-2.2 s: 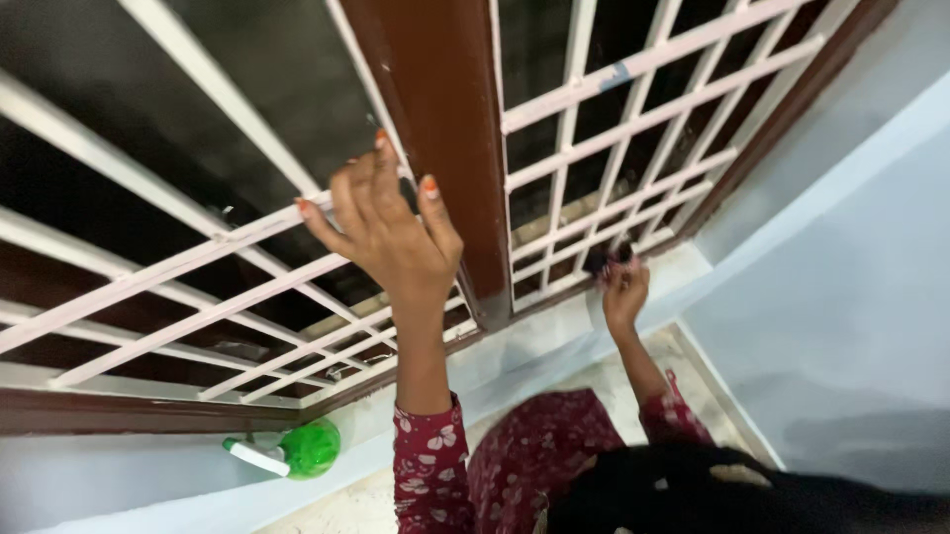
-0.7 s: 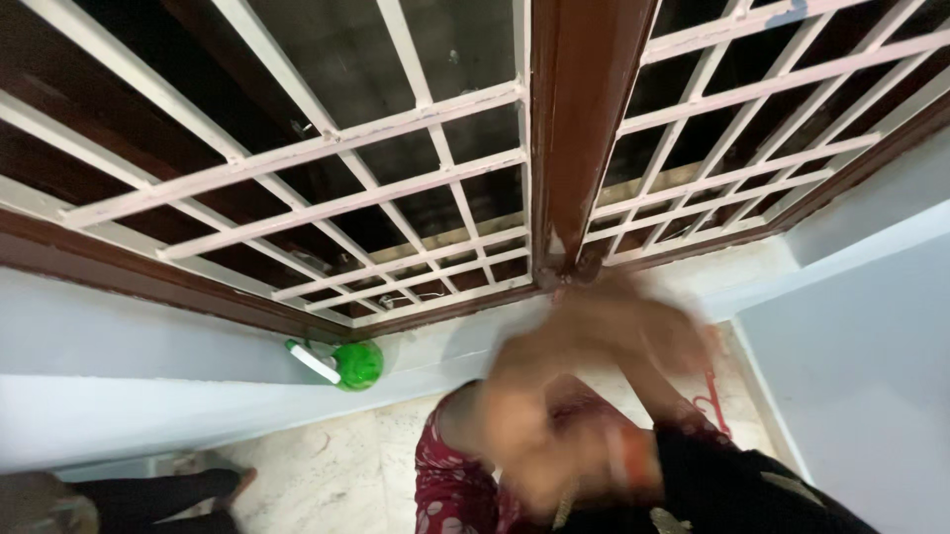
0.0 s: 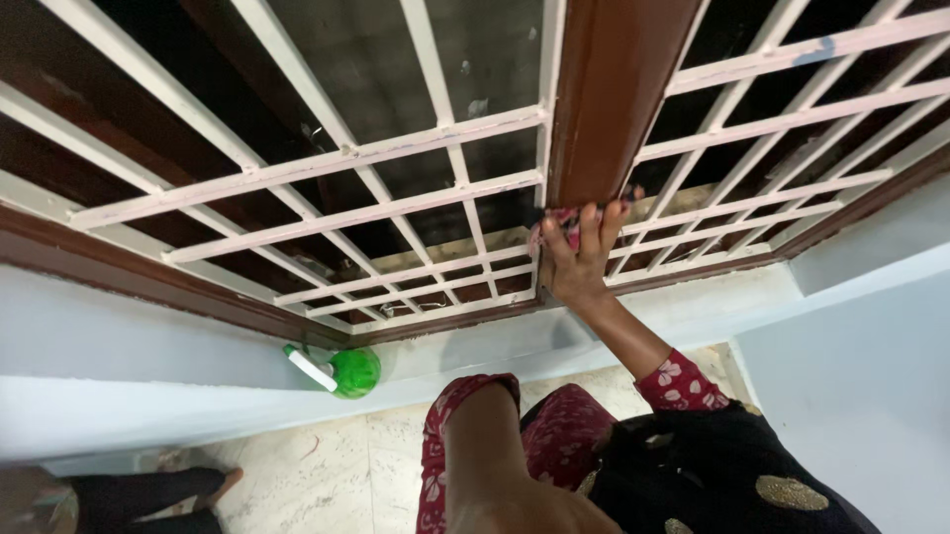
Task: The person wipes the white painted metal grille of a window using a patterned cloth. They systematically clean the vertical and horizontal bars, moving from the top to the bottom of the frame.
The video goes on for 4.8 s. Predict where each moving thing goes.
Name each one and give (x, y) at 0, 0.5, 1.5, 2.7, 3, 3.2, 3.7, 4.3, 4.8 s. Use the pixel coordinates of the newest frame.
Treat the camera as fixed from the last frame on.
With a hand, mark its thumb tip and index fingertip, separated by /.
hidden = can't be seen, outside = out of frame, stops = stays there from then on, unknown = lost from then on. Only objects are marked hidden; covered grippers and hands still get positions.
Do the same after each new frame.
red and black patterned cloth: (576, 224) (581, 309) (804, 252) (765, 265) (698, 281) (605, 304) (594, 319) (580, 328) (575, 334)
left hand: (613, 327)/(613, 299) (591, 244)/(585, 220) (564, 239)/(521, 221) (572, 248)/(528, 223) (576, 243)/(526, 212) (575, 239)/(527, 212) (573, 249)/(539, 211) (574, 315)/(562, 283) (569, 296)/(549, 288)
right hand: (550, 235)/(545, 221) (560, 339)/(549, 325) (818, 259)/(842, 244) (779, 251)/(789, 246) (714, 264)/(713, 263) (618, 290)/(620, 278) (642, 296)/(609, 288) (614, 313)/(595, 294) (613, 293)/(576, 296)

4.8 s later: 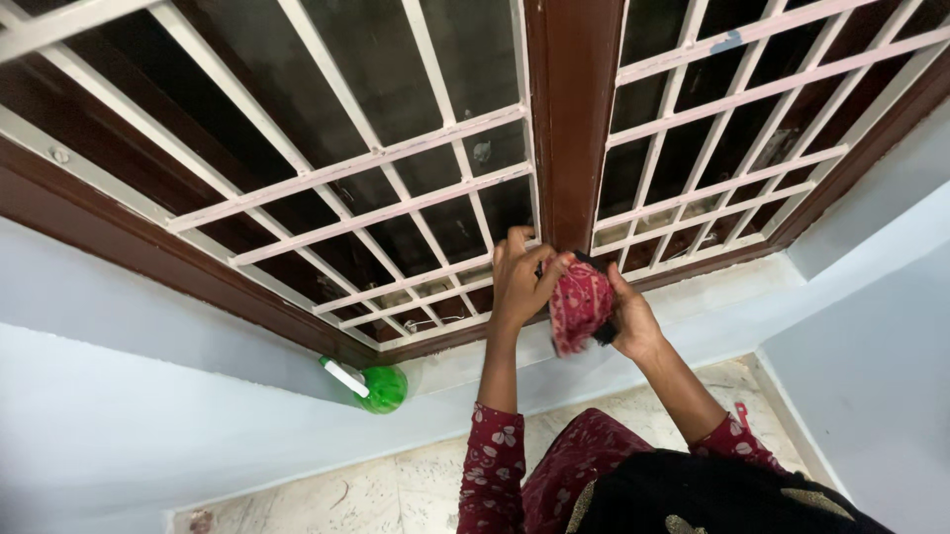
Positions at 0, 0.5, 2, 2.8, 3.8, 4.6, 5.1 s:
red and black patterned cloth: (582, 303) (613, 256) (566, 240) (853, 13) (754, 107) outside (558, 212)
left hand: (573, 261)/(555, 259) (556, 243)/(547, 248) (526, 235)/(498, 208) (530, 234)/(502, 209) (538, 225)/(512, 203) (530, 231)/(508, 209) (508, 246)/(518, 225)
right hand: (612, 265)/(580, 274) (652, 231)/(638, 222) (565, 249)/(537, 242) (822, 19)/(861, 3) (733, 124)/(752, 97) outside (535, 250)/(526, 228)

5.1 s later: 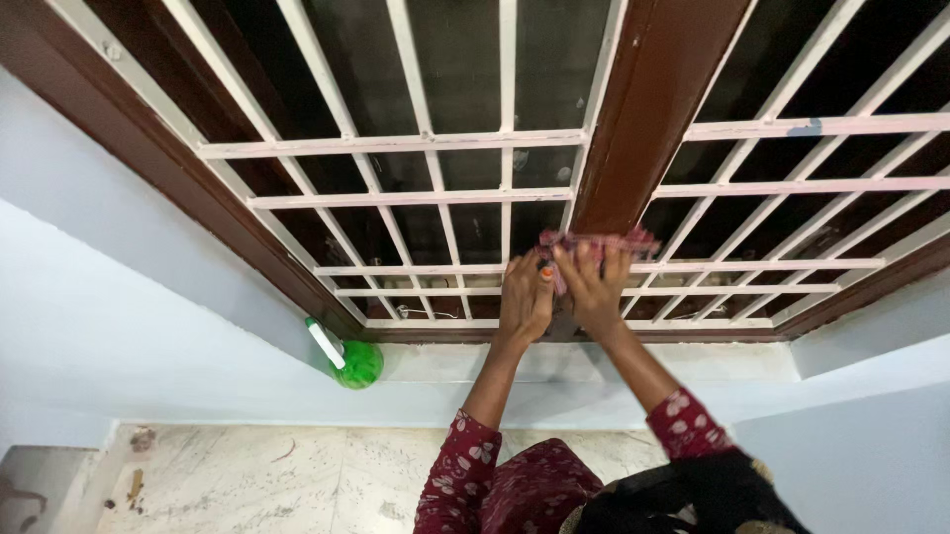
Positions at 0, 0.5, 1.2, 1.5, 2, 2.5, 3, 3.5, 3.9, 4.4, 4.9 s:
red and black patterned cloth: (597, 246) (572, 345) (777, 126) outside (860, 205) (617, 256) (830, 263) (806, 279) (627, 310) (609, 334) (601, 342)
left hand: (547, 270)/(557, 249) (557, 267)/(551, 237) (558, 259)/(550, 232) (563, 261)/(556, 234) (576, 260)/(560, 232) (579, 258)/(568, 231) (581, 258)/(561, 233) (585, 262)/(561, 235) (584, 263)/(558, 238) (583, 266)/(558, 236) (596, 292)/(560, 235)
right hand: (564, 277)/(561, 253) (576, 363)/(564, 351) (743, 131)/(755, 108) outside (839, 194)/(865, 199) (624, 270)/(618, 250) (830, 276)/(840, 262) (804, 287)/(818, 276) (634, 307)/(640, 305) (616, 335)/(611, 316) (640, 325)/(614, 311)

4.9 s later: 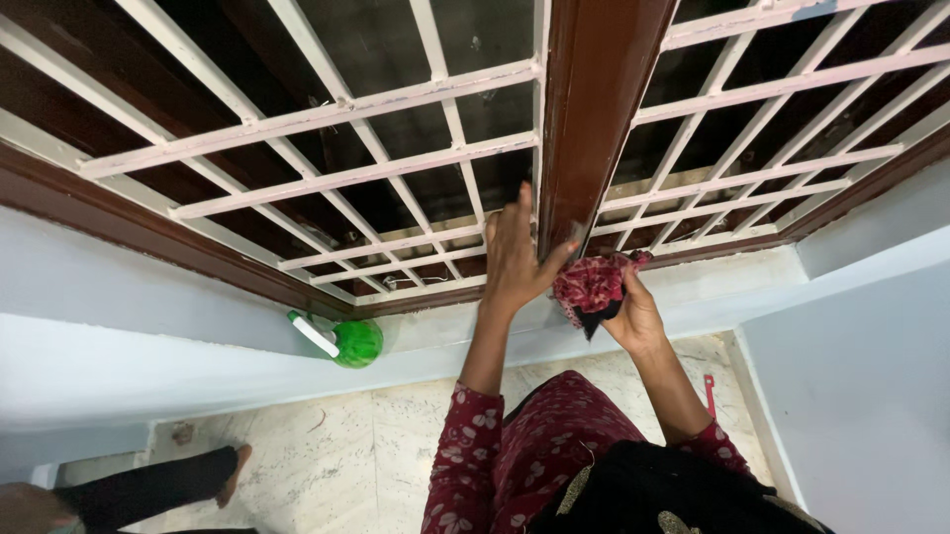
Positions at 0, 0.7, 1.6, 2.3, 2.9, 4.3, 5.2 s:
red and black patterned cloth: (592, 289) (599, 290) (592, 292) (550, 285) (746, 92) (631, 215) (880, 176)
left hand: (572, 243)/(526, 186) (586, 293)/(567, 263) (545, 300)/(572, 273) (553, 282)/(552, 254) (513, 208)/(496, 177) (562, 165)/(528, 120) (576, 209)/(550, 171)
right hand: (631, 267)/(603, 255) (601, 271)/(601, 267) (597, 273)/(596, 260) (580, 306)/(581, 280) (653, 147)/(701, 115) (633, 246)/(640, 214) (867, 205)/(890, 179)

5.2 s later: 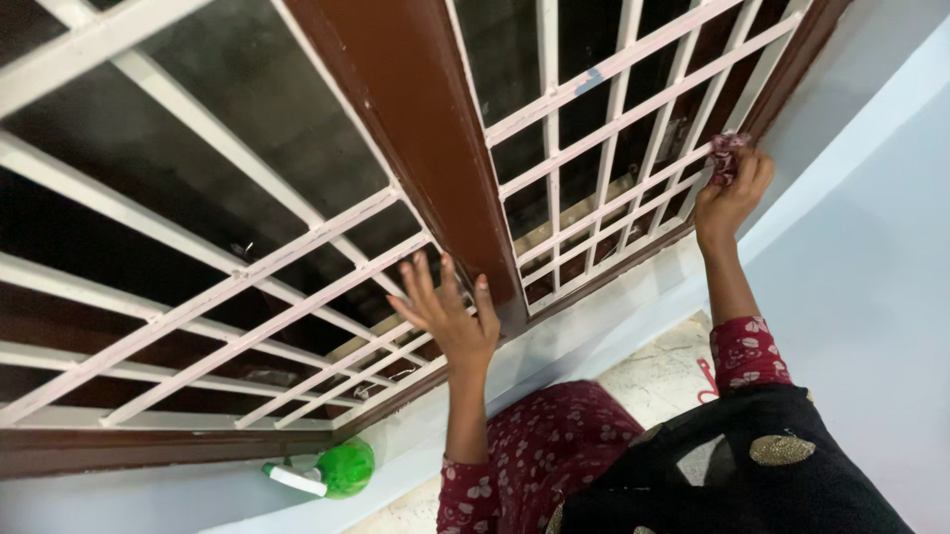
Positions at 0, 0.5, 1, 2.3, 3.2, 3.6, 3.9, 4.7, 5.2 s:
red and black patterned cloth: (724, 157) (595, 254) (573, 283) (562, 277) (592, 252) (583, 262) (615, 276) (630, 260) (659, 215)
right hand: (727, 182)/(732, 158) (588, 264)/(587, 253) (581, 290)/(583, 273) (547, 274)/(552, 269) (582, 254)/(588, 240) (585, 268)/(586, 259) (616, 271)/(622, 265) (639, 248)/(643, 248) (660, 217)/(661, 208)

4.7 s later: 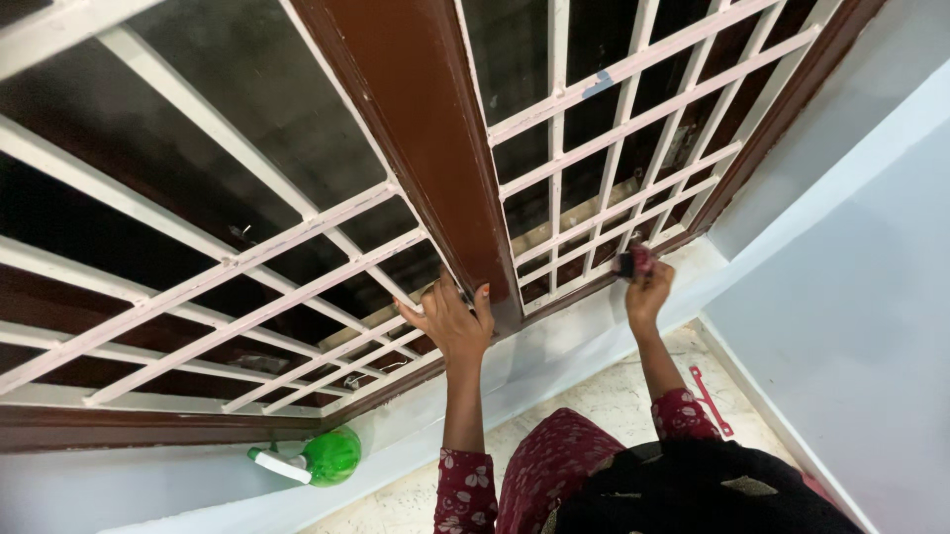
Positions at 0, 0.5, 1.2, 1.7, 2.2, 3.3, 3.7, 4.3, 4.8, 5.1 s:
red and black patterned cloth: (635, 263) (667, 219) (822, 82) (730, 210) (695, 235) (519, 306) (535, 195) (501, 258) (529, 337) (523, 335)
left hand: (485, 284)/(444, 268) (483, 283)/(441, 267) (488, 287)/(448, 271) (489, 286)/(448, 269) (488, 282)/(447, 266) (479, 284)/(451, 258) (474, 286)/(452, 257) (465, 299)/(451, 257) (468, 296)/(451, 260) (486, 293)/(457, 272)
right hand: (645, 251)/(649, 251) (668, 221)/(669, 212) (810, 113)/(823, 76) (721, 222)/(727, 197) (693, 231)/(699, 229) (513, 312)/(510, 293) (539, 214)/(522, 194) (491, 285)/(475, 267) (534, 359)/(520, 346) (540, 330)/(522, 316)

